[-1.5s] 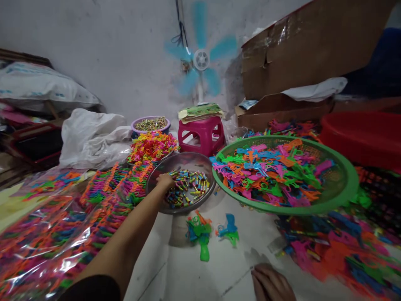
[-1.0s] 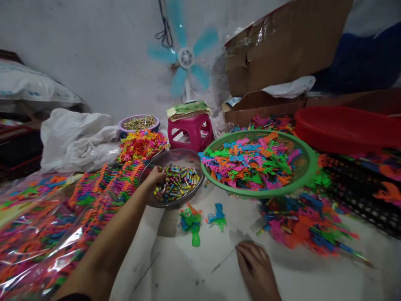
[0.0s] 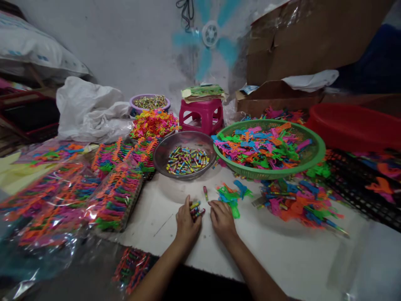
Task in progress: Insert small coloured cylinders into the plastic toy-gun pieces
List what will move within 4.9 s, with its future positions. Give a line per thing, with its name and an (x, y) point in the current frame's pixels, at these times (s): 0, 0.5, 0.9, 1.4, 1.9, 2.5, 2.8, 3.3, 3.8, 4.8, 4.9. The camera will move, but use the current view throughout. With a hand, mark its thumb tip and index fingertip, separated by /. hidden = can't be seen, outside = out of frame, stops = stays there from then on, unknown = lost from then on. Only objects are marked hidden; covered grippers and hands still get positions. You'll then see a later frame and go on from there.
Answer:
bunch of small coloured cylinders: (196, 210) (190, 213) (191, 210) (183, 218) (183, 228) (183, 223) (185, 222) (172, 221) (183, 221) (196, 233) (196, 233)
yellowish foil cylinder: hidden (191, 201) (191, 200) (191, 200) (191, 200) (191, 200) (191, 200) (190, 204) (190, 215) hidden hidden
green toy gun with blue trigger: (233, 205) (233, 205) (233, 205) (233, 205) (233, 205) (233, 205) (233, 205) (233, 205) (226, 195) (216, 216) (216, 216)
left hand: (199, 214)/(190, 196) (192, 208)/(183, 198) (192, 210)/(189, 207) (186, 213)/(183, 219) (189, 223)/(190, 220) (187, 217)/(187, 210) (191, 217)/(191, 211) (182, 221)/(180, 215) (194, 220)/(193, 218) (207, 236)/(206, 223) (206, 237)/(205, 224)
right hand: (212, 208)/(208, 201) (215, 197)/(210, 191) (212, 221)/(207, 217) (215, 223)/(214, 223) (194, 229)/(186, 223) (194, 219)/(191, 214) (191, 220)/(190, 213) (191, 204)/(189, 201) (222, 199)/(221, 191) (214, 214)/(216, 217) (215, 214)/(218, 220)

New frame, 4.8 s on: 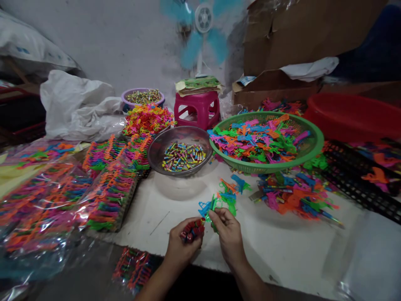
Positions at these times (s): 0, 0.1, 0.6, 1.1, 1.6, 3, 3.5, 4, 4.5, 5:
bunch of small coloured cylinders: (192, 232) (192, 232) (198, 235) (194, 226) (195, 225) (187, 220) (197, 226) (196, 229) (196, 227) (203, 225)
green toy gun with blue trigger: (228, 201) (228, 201) (228, 201) (226, 199) (217, 217) hidden hidden hidden hidden hidden
blue toy gun with green trigger: (239, 183) (239, 183) (239, 183) (239, 183) (239, 183) (228, 217) (222, 219) (218, 221) (220, 223) (241, 209)
left hand: (203, 235)/(202, 221) (202, 235)/(202, 222) (207, 236)/(208, 224) (209, 229)/(203, 226) (208, 225)/(204, 220) (200, 219)/(196, 217) (211, 227)/(207, 222) (214, 231)/(210, 228) (213, 229)/(210, 226) (215, 225)/(211, 221)
right hand: (210, 212)/(212, 214) (211, 212)/(215, 218) (218, 209)/(220, 213) (229, 203)/(232, 199) (214, 215)/(215, 222) (227, 208)/(229, 203) (218, 212)/(220, 224) (212, 219)/(217, 233) (214, 220)/(217, 234) (242, 207)/(245, 219)

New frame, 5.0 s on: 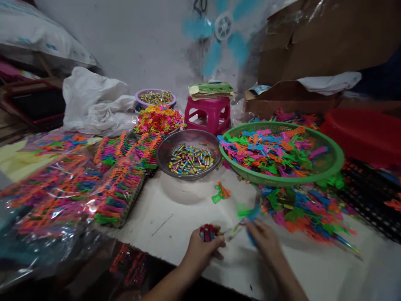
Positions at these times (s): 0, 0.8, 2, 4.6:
bunch of small coloured cylinders: (209, 232) (193, 223) (200, 230) (175, 214)
green toy gun with orange trigger: (220, 193) (214, 214) (224, 229) hidden
left hand: (222, 235)/(217, 229) (207, 224)/(202, 221) (213, 231)/(211, 228) (180, 212)/(177, 204)
right hand: (251, 219)/(253, 232) (218, 214)/(215, 212) (223, 217)/(225, 223) (218, 211)/(216, 196)

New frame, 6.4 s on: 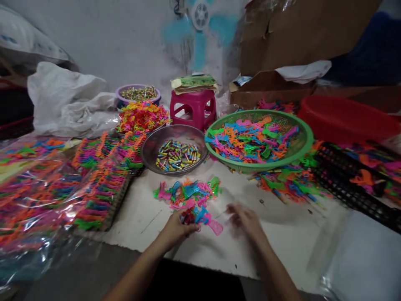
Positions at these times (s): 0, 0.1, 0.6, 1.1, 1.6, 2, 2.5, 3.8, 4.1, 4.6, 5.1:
bunch of small coloured cylinders: (188, 217) (189, 219) (191, 226) (191, 225) (196, 232) (174, 208) (166, 211) (189, 221) (191, 225) (198, 228) (171, 212)
pink toy gun with blue trigger: (210, 222) (212, 227) (212, 234) (209, 221) (212, 224) (245, 202) (252, 195) (252, 195) (252, 195) (252, 195) hidden
green toy gun with orange trigger: hidden hidden hidden hidden hidden hidden (204, 211) (212, 219) (212, 223) (217, 221) (262, 196)
left hand: (203, 225)/(193, 223) (205, 229)/(196, 226) (202, 229)/(198, 228) (202, 227)/(199, 224) (207, 234)/(207, 232) (179, 206)/(183, 202) (173, 208)/(176, 203) (203, 221)/(201, 217) (206, 228)/(204, 227) (203, 230)/(205, 222) (182, 213)/(180, 211)
right hand: (236, 203)/(230, 210) (216, 217)/(208, 231) (211, 221)/(207, 244) (206, 220)/(206, 232) (209, 222)/(208, 232) (254, 203)/(257, 207) (213, 209)/(212, 214) (210, 215)/(209, 230) (208, 218)/(214, 235) (220, 211)/(222, 226) (198, 210)/(191, 202)

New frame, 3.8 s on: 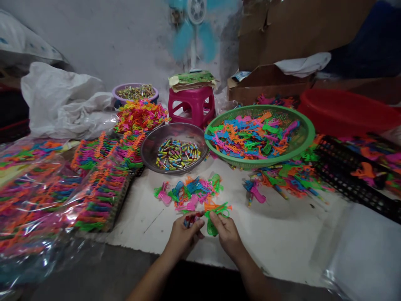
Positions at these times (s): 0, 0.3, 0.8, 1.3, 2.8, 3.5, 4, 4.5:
bunch of small coloured cylinders: (191, 220) (194, 223) (200, 227) (173, 212) (194, 214) (183, 208) (176, 207) (176, 205)
handful of colourful toy guns: (189, 192) (189, 192) (189, 192) (189, 192) (189, 192) (205, 202) (204, 195) (204, 195)
green toy gun with orange trigger: (214, 217) (215, 221) (220, 219) (263, 192) hidden hidden hidden hidden
pink toy gun: (192, 203) (192, 203) (192, 203) (191, 204) (221, 200) (259, 194) stops
blue toy gun with green trigger: hidden hidden hidden hidden hidden (200, 205) (193, 202) (208, 211)
orange toy gun with green trigger: hidden hidden hidden hidden hidden (196, 220) (187, 207) (187, 207)
left hand: (206, 219)/(203, 215) (209, 227)/(206, 225) (206, 228)/(207, 221) (184, 212)/(182, 210) (195, 214)/(198, 208) (189, 210)/(190, 205) (185, 208)/(183, 205) (180, 207)/(179, 202)
right hand: (212, 213)/(212, 228) (211, 216)/(217, 233) (223, 209)/(225, 224) (200, 208)/(193, 201) (227, 199)/(225, 206) (209, 212)/(203, 208) (219, 213)/(216, 208) (213, 210)/(213, 210)

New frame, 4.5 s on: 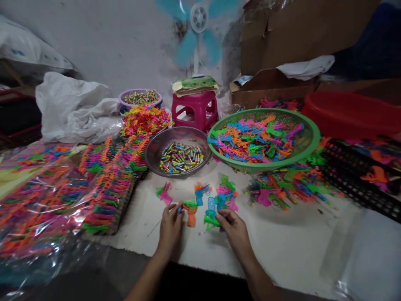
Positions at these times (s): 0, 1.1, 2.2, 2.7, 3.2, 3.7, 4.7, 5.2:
bunch of small coloured cylinders: (179, 208) (203, 221) hidden hidden hidden hidden hidden hidden
blue toy gun with green trigger: (212, 215) (219, 219) (253, 189) hidden hidden hidden hidden hidden
second bunch of small coloured cylinders: hidden hidden hidden hidden (173, 159) (176, 141) (204, 220) (207, 217)
left hand: (183, 210)/(182, 205) (208, 225)/(211, 220) (195, 213)/(191, 199) (186, 207)/(185, 194) (175, 202)/(179, 195) (172, 201)/(178, 197) (209, 219)/(209, 212) (207, 215)/(212, 212)
right hand: (217, 214)/(217, 213) (216, 214)/(218, 226) (260, 192)/(264, 202) (219, 146)/(219, 146) (171, 161)/(172, 157) (175, 148)/(173, 142) (207, 231)/(201, 209) (209, 214)/(205, 210)

